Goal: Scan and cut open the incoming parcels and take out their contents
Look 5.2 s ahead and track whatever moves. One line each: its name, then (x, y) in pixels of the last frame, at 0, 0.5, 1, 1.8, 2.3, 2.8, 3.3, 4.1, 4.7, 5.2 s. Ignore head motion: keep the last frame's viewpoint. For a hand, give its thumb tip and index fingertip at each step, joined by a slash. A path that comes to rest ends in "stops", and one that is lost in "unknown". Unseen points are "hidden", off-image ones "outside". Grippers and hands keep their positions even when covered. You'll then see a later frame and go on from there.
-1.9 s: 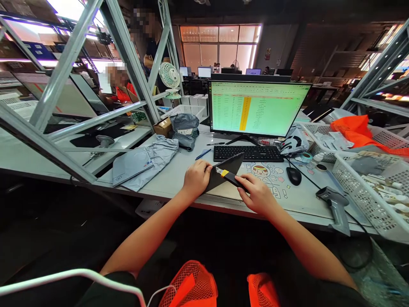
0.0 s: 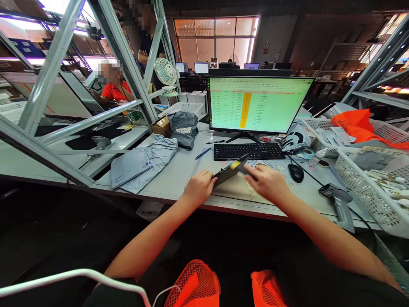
black plastic mailer bag: (226, 172) (231, 179) (236, 186) (229, 194) (235, 197) (233, 199) (237, 209) (234, 245) (225, 269) (224, 262)
black and yellow utility knife: (243, 170) (264, 176) (271, 180) stops
left hand: (214, 179)/(212, 183) (219, 186)/(217, 185) (232, 198)/(230, 199) (224, 207)/(222, 207) (240, 219)/(239, 220) (234, 220)/(234, 220) (229, 222)/(220, 229) (225, 265)/(222, 269) (217, 272)/(214, 280) (221, 266)/(218, 272)
right hand: (255, 169)/(254, 160) (264, 178)/(265, 172) (239, 193)/(240, 197) (282, 179)/(280, 185) (247, 212)/(250, 218) (249, 208)/(246, 218) (231, 219)/(242, 232) (235, 257)/(238, 265) (234, 268)/(240, 276) (230, 253)/(233, 258)

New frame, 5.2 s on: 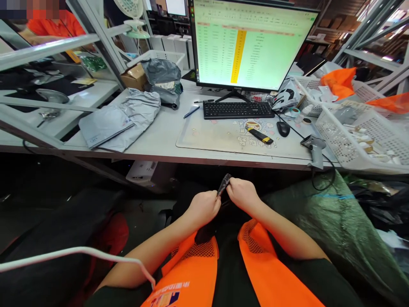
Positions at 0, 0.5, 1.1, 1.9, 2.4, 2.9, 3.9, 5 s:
black plastic mailer bag: (221, 193) (220, 200) (221, 207) (222, 208) (219, 220) (232, 247) (239, 239) (232, 214)
flat tan paper envelope: hidden (206, 219) (216, 209) (222, 192) (220, 183) (221, 206) (224, 211) (233, 195)
left hand: (219, 195)/(216, 200) (208, 197)/(204, 203) (219, 185)/(215, 195) (215, 211)/(213, 212) (227, 209)/(211, 206) (218, 249)/(209, 241) (188, 245)/(185, 252) (222, 200)/(213, 206)
right hand: (226, 186)/(229, 190) (235, 195)/(240, 204) (228, 191)/(234, 197) (226, 198)/(226, 197) (224, 211)/(226, 209) (231, 249)/(245, 228) (264, 232)/(282, 237) (241, 199)/(247, 192)

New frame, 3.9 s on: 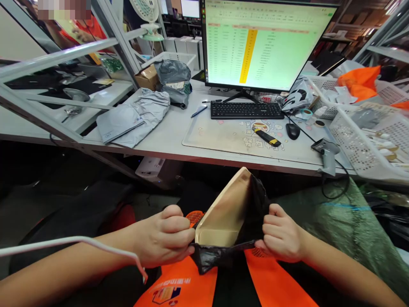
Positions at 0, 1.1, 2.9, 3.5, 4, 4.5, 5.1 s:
black plastic mailer bag: (235, 243) (231, 217) (295, 192) (363, 195) hidden hidden hidden
flat tan paper envelope: (225, 213) (235, 197) (226, 147) (226, 147) (226, 147) (226, 150) (206, 136)
grey barcode scanner: (327, 154) (327, 154) (327, 154) (327, 154) (327, 154) (327, 154) (285, 160)
left hand: (182, 244)/(180, 251) (221, 202)/(213, 207) (279, 188)/(287, 191) (346, 192)/(358, 193) (223, 130)/(221, 125) (223, 133)/(220, 124) (190, 116)/(183, 120)
right hand: (262, 238)/(281, 246) (241, 202)/(248, 195) unknown

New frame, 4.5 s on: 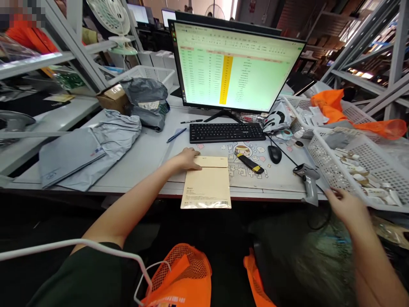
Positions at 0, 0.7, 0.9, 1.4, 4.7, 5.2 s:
flat tan paper envelope: (207, 182) (181, 174) (178, 172) (160, 178) hidden hidden
grey barcode scanner: (309, 182) (269, 197) (258, 197) (301, 171) (293, 176) (305, 176)
grey mailer bag with blue logo: (70, 157) (70, 157) (70, 157) (70, 157) (170, 177) (170, 180)
left hand: (201, 169)/(199, 155) (155, 161)/(148, 162) (149, 160)/(141, 164) (126, 173)/(123, 177) (136, 184)/(137, 181) (139, 181)/(140, 179)

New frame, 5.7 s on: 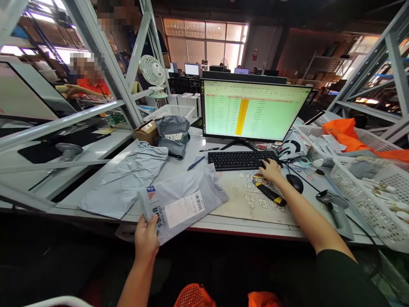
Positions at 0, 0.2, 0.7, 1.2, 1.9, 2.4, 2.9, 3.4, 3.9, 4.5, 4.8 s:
black and yellow utility knife: (271, 194) (266, 190) (254, 198) (245, 194) (232, 189) (319, 224) (282, 200) stops
grey mailer bag with blue logo: (182, 203) (190, 193) (215, 214) (224, 215) (230, 206) (236, 203) (236, 202) (239, 200) (241, 201) (243, 203) (244, 204)
left hand: (158, 216)/(157, 212) (178, 229)/(177, 222) (207, 254)/(210, 231) (227, 257)/(229, 239) (239, 232)/(229, 223) (227, 215)/(225, 207) (229, 202)/(230, 200) (233, 200)/(231, 197) (237, 196)/(237, 196) (231, 192)/(231, 194) (238, 199)/(236, 196)
right hand: (258, 169)/(261, 164) (266, 191)/(268, 184) (262, 205)/(255, 197) unknown

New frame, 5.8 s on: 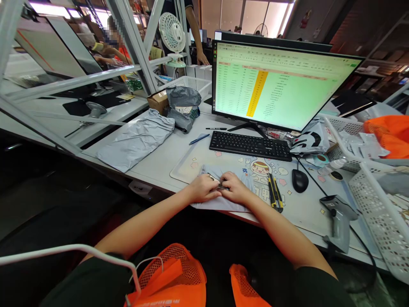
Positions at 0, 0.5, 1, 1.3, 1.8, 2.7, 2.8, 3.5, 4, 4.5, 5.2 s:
grey mailer bag with blue logo: (224, 189) (213, 199) (184, 274) (147, 220) (179, 241) (169, 270) (172, 268) (175, 268) (187, 260) (210, 221) (211, 209)
left hand: (222, 188)/(214, 188) (203, 209)/(199, 202) (178, 284)/(163, 271) (130, 244)/(109, 255) (178, 250)/(177, 238) (176, 201)/(172, 203) (187, 202)/(192, 196) (191, 211)/(180, 221) (181, 241)/(191, 220) (172, 211)/(176, 210) (178, 192)/(183, 197)
right hand: (218, 188)/(222, 189) (207, 206)/(220, 207) (206, 274)/(227, 270) (261, 242)/(275, 261) (173, 269)/(199, 252) (180, 301)/(206, 295) (175, 294)/(201, 286) (199, 220)/(196, 220) (213, 214)/(214, 218) (252, 194)/(254, 196) (251, 198)/(252, 200)

